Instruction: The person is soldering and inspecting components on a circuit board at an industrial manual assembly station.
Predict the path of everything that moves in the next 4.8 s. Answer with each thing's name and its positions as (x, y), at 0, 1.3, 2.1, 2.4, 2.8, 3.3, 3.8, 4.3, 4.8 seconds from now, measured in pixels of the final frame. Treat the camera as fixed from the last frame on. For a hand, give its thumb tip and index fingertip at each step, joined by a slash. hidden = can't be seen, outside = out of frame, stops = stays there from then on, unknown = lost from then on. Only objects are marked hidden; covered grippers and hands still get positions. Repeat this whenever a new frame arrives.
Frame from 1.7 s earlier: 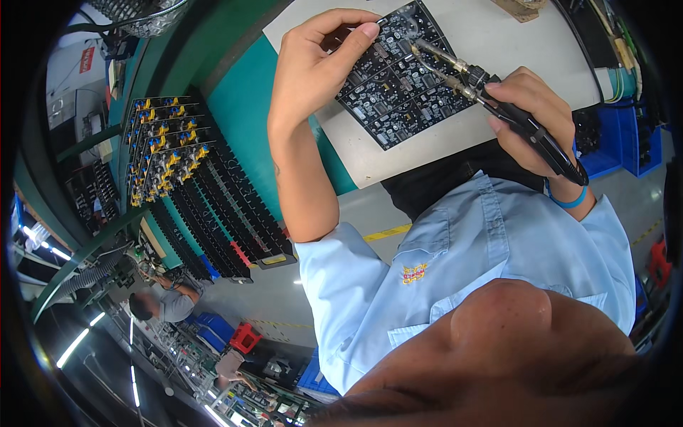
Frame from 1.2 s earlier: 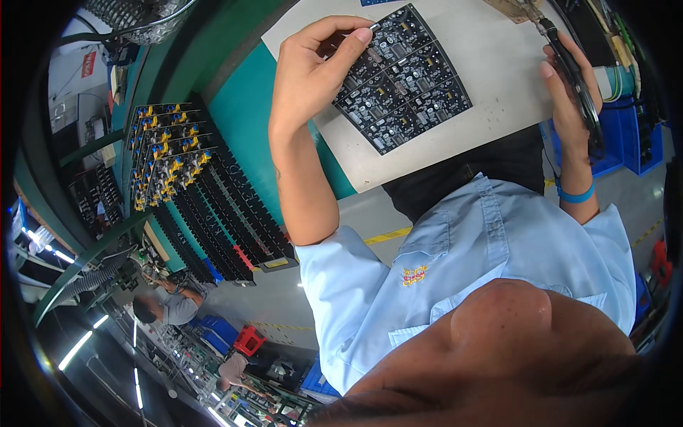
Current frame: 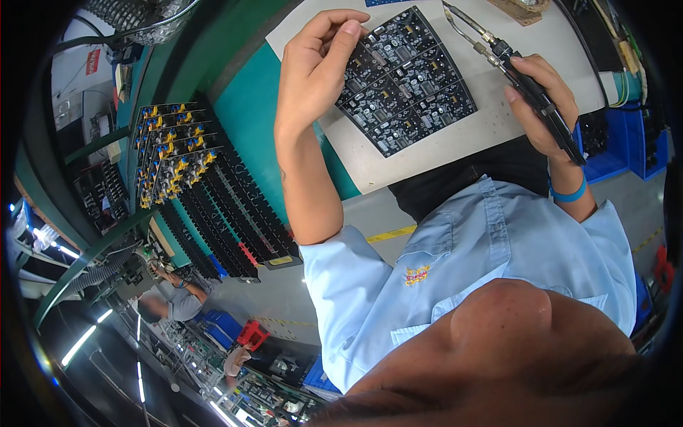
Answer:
black circuit board panel: (402, 80) (402, 79) (398, 67) (404, 64) (406, 68) (405, 67) (404, 65) (398, 65) (397, 65)
black soldering iron with solder feeder: (526, 84) hidden (532, 77) (536, 77) (536, 77) (536, 82) (538, 82) (537, 79) (542, 86)
left hand: (352, 24)/(365, 19) (358, 27)/(365, 12) (358, 48)/(347, 8) (349, 36)/(346, 17) (323, 22)/(350, 19) (311, 28)/(348, 19) (290, 31)/(339, 17) (274, 38)/(319, 19) (282, 26)/(336, 9)

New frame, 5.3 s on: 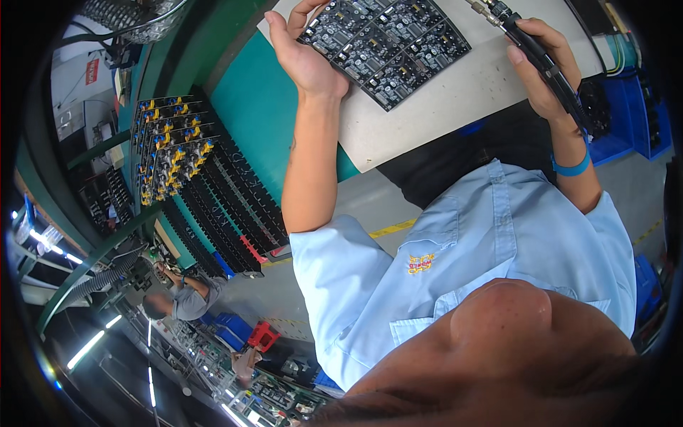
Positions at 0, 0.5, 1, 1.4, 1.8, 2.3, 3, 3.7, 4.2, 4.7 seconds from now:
black circuit board panel: (385, 37) (396, 40) (389, 40) (394, 43) stops
black soldering iron with solder feeder: (531, 47) (529, 46) (527, 48) (529, 47) (523, 68) (506, 122) (495, 127) (514, 114) (509, 123) (504, 122)
left hand: (274, 10)/outside (335, 10)/outside (356, 23)/outside (312, 5)/outside (293, 7)/(320, 7) (287, 6)/(319, 6) (288, 4)/(322, 4) (289, 1)/(322, 3) (291, 2)/(324, 3) (277, 17)/(316, 10)
right hand: (510, 55)/(517, 23) (516, 60)/(524, 27) (513, 62)/(521, 29) (516, 58)/(521, 27) (511, 86)/(509, 58) (504, 137)/(491, 117) (493, 139)/(476, 121) (510, 134)/(498, 109) (506, 140)/(493, 116) (504, 142)/(490, 118)

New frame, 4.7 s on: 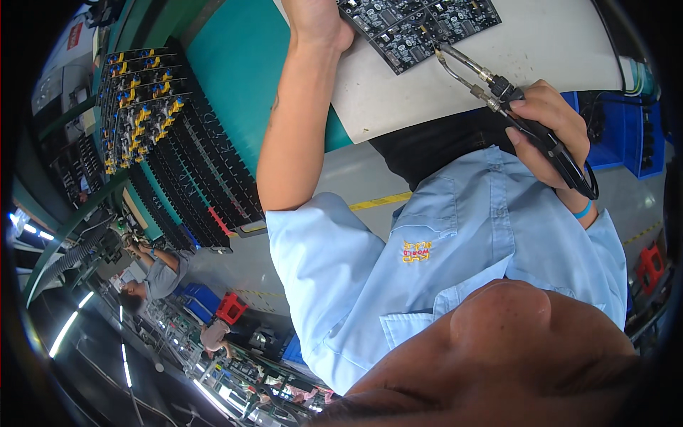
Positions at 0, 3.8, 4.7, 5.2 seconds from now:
black soldering iron with solder feeder: (523, 112) hidden (512, 83) (509, 81)

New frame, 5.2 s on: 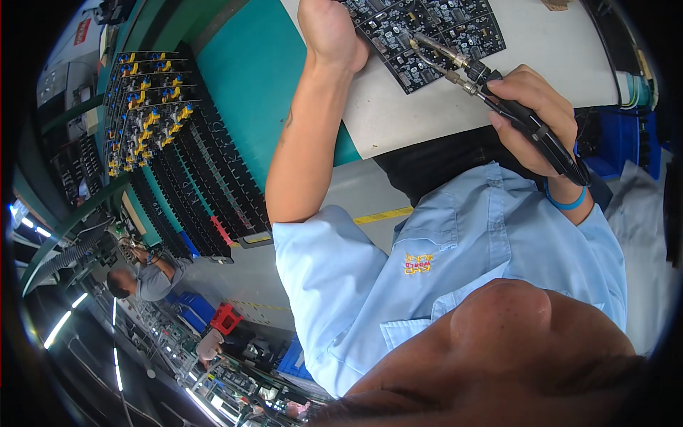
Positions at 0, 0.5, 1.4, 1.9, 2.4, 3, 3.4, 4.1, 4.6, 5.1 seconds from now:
black soldering iron with solder feeder: (505, 101) (555, 80) (525, 81) (507, 92) (484, 92) (483, 91) (529, 84) (585, 53) stops
right hand: (496, 118)/(488, 87) (546, 99)/(551, 65) (513, 103)/(517, 66) (499, 110)/(492, 74) (478, 109)/(462, 75) (479, 108)/(462, 74) (518, 97)/(518, 59) (564, 53)/(578, 22) unknown

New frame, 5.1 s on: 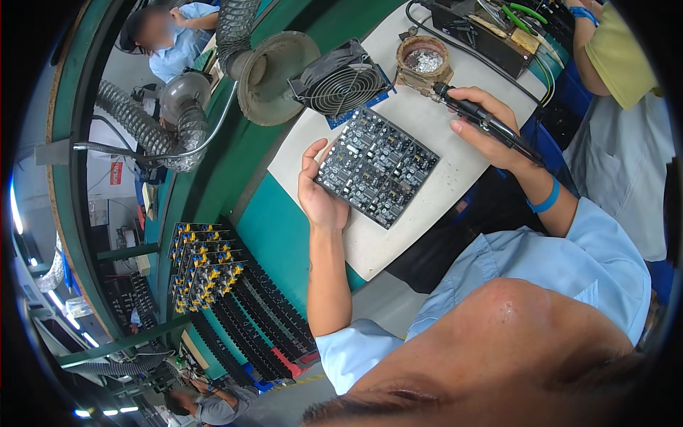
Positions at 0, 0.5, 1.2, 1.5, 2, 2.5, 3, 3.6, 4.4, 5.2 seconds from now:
black soldering iron with solder feeder: (470, 110) (469, 110) (469, 112) (480, 102) (474, 122) (440, 163) (457, 133) (462, 123) (460, 123) (427, 186)

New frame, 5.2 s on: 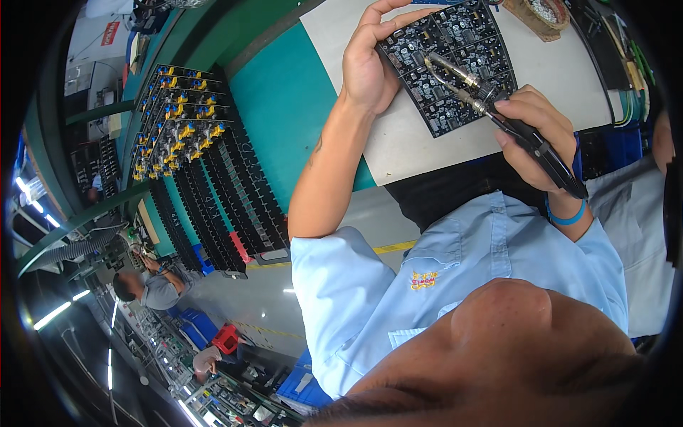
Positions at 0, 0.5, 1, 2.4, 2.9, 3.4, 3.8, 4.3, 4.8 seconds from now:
black soldering iron with solder feeder: (509, 118) (524, 114) (537, 109) (572, 78) (572, 79) (572, 78) (572, 77) (572, 77) hidden

